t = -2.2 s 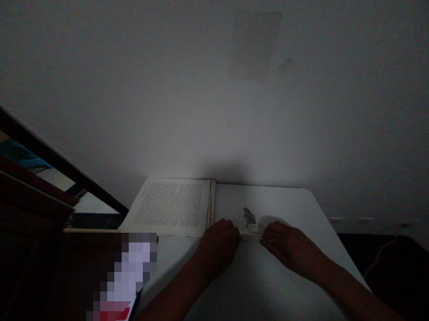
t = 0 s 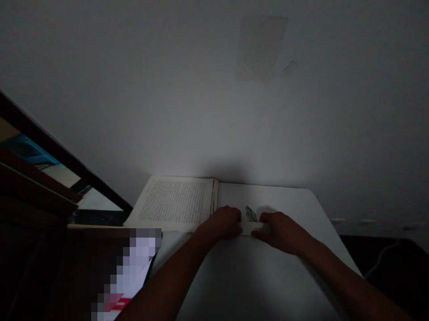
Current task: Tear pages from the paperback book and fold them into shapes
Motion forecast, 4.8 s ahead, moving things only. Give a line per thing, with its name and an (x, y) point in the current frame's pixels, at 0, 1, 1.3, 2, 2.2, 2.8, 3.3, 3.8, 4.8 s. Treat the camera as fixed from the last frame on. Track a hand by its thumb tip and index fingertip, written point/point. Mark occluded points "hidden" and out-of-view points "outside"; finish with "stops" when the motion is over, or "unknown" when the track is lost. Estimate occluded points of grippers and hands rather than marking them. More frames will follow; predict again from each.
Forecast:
left hand: (239, 230)/(238, 224) (245, 239)/(240, 225) (239, 238)/(237, 220) (229, 236)/(232, 220) (228, 234)/(231, 220) (256, 262)/(255, 239) (256, 263)/(248, 239) (254, 265)/(247, 239) (254, 267)/(247, 239)

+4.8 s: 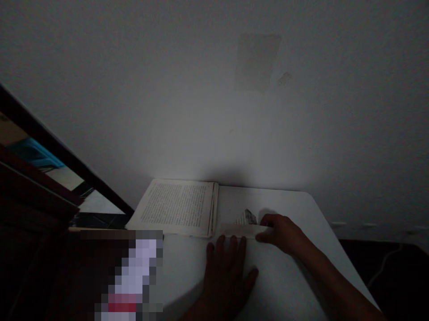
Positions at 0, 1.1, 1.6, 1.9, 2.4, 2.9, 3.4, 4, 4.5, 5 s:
folded printed book page: (249, 226) (249, 227) (249, 226) (249, 229) (255, 214) (254, 231) (258, 237) (256, 232) (258, 222) (252, 229)
left hand: (253, 268)/(246, 241) (252, 268)/(245, 240) (253, 269)/(246, 241) (246, 255)/(245, 236) (248, 222)/(250, 224) (249, 227)/(251, 235) (252, 231)/(252, 244) (248, 228)/(249, 238) (249, 228)/(250, 239) (247, 232)/(245, 244)
right hand: (260, 238)/(261, 230) (276, 239)/(281, 233) (276, 236)/(281, 237) (273, 229)/(279, 235) (292, 214)/(282, 216) (259, 231)/(257, 228) (262, 233)/(255, 229) (262, 233)/(256, 232) (258, 239)/(263, 248) (261, 226)/(263, 225)

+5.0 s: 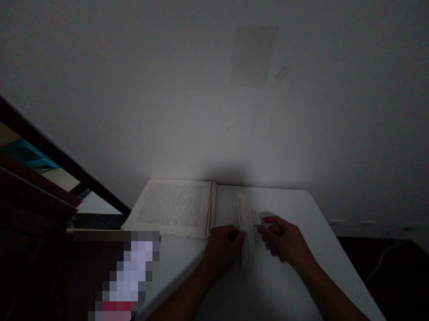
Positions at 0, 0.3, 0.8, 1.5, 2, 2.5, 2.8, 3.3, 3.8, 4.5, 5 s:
folded printed book page: (250, 229) (246, 232) (244, 232) (245, 231) (245, 231) (244, 231) (243, 232) (247, 237) (244, 241) stops
left hand: (244, 232)/(243, 244) (238, 232)/(237, 231) (242, 236)/(245, 235) (243, 239)/(248, 231) (244, 258)/(248, 231) (245, 266)/(247, 229) (245, 267)/(247, 229) (246, 275)/(250, 235) (244, 279)/(247, 231) stops
right hand: (260, 226)/(261, 224) (261, 229)/(260, 228) (255, 231)/(249, 228) (254, 234)/(250, 223) (252, 243)/(250, 225) (247, 254)/(249, 224) (257, 233)/(256, 217) (262, 222)/(260, 216) (248, 234)/(237, 227) (233, 209)/(229, 210) (235, 210)/(236, 209)

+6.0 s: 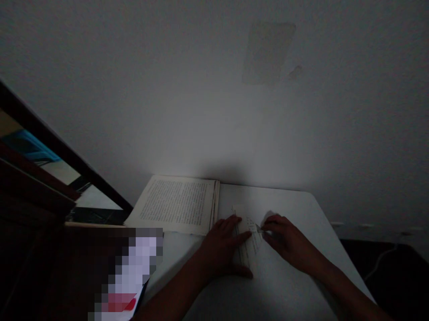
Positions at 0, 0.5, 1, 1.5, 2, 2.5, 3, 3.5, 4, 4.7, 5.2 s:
folded printed book page: (249, 238) (248, 237) (251, 236) (256, 222) (260, 222) (253, 213) (253, 210) (254, 212) (251, 212) (248, 212) (245, 210)
left hand: (253, 281)/(251, 233) (252, 272)/(252, 233) (250, 267)/(254, 233) (250, 239)/(248, 247) (253, 243)/(250, 252) (248, 235)/(246, 248) (248, 236)/(241, 249) (251, 238)/(243, 251) (252, 242)/(245, 253) (252, 241)/(247, 256) (250, 238)/(244, 254)
right hand: (266, 235)/(260, 233) (270, 236)/(263, 236) (261, 233)/(264, 233) (270, 224)/(276, 221) (256, 239)/(263, 259) (255, 250)/(250, 248) (252, 245)/(255, 256) (252, 246)/(255, 252) (253, 245)/(259, 252) (255, 240)/(258, 250) (253, 244)/(254, 252)

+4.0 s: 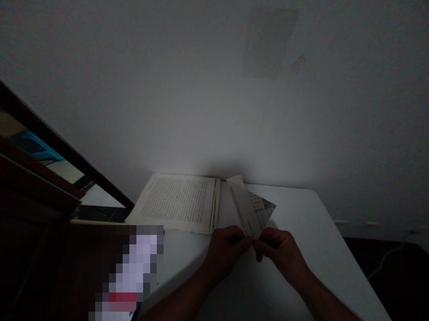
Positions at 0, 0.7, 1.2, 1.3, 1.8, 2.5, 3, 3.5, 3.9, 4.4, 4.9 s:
folded printed book page: (251, 210) (249, 210) (245, 207) (244, 207) (243, 206) (241, 206) (242, 206) (242, 206) (246, 206) (249, 209) (270, 238)
left hand: (253, 241)/(245, 252) (252, 239)/(247, 255) (251, 237)/(245, 252) (250, 236)/(245, 251) (248, 232)/(244, 248) (247, 232)/(243, 248) (248, 233)/(242, 248) (248, 235)/(243, 249) (250, 236)/(244, 250) (251, 238)/(244, 252) (256, 268)/(244, 270)
right hand: (253, 243)/(259, 251) (256, 238)/(259, 249) (253, 242)/(254, 251) (252, 243)/(254, 252) (252, 245)/(252, 251) (247, 245)/(251, 248) (248, 245)/(251, 248) (253, 239)/(252, 240) (254, 238)/(254, 241) (255, 239)/(255, 240) (277, 226)/(270, 218)

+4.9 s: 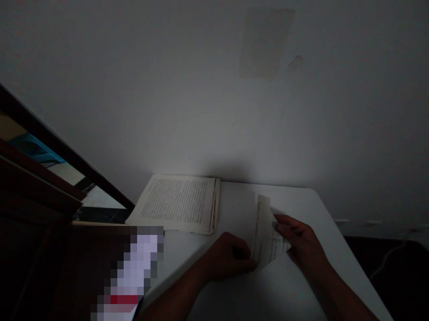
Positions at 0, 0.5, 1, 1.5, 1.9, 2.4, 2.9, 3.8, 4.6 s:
folded printed book page: (269, 237) (263, 257) (258, 286) (253, 292) (250, 294) (248, 294) (245, 292) (245, 293) (249, 288)
left hand: (255, 267)/(243, 270) (248, 236)/(246, 242) (251, 241)/(246, 249) (253, 245)/(244, 253) (253, 249)/(242, 256) (253, 245)/(245, 259) (251, 248)/(250, 258) (251, 247)/(250, 255) (249, 243)/(248, 252)
right hand: (276, 225)/(269, 218) (262, 237)/(263, 237) (258, 240)/(254, 243) (257, 248)/(254, 250) (254, 252)/(255, 256) (255, 254)/(258, 255) (255, 247)/(256, 248) (254, 247)/(258, 249) (253, 251)/(260, 253)

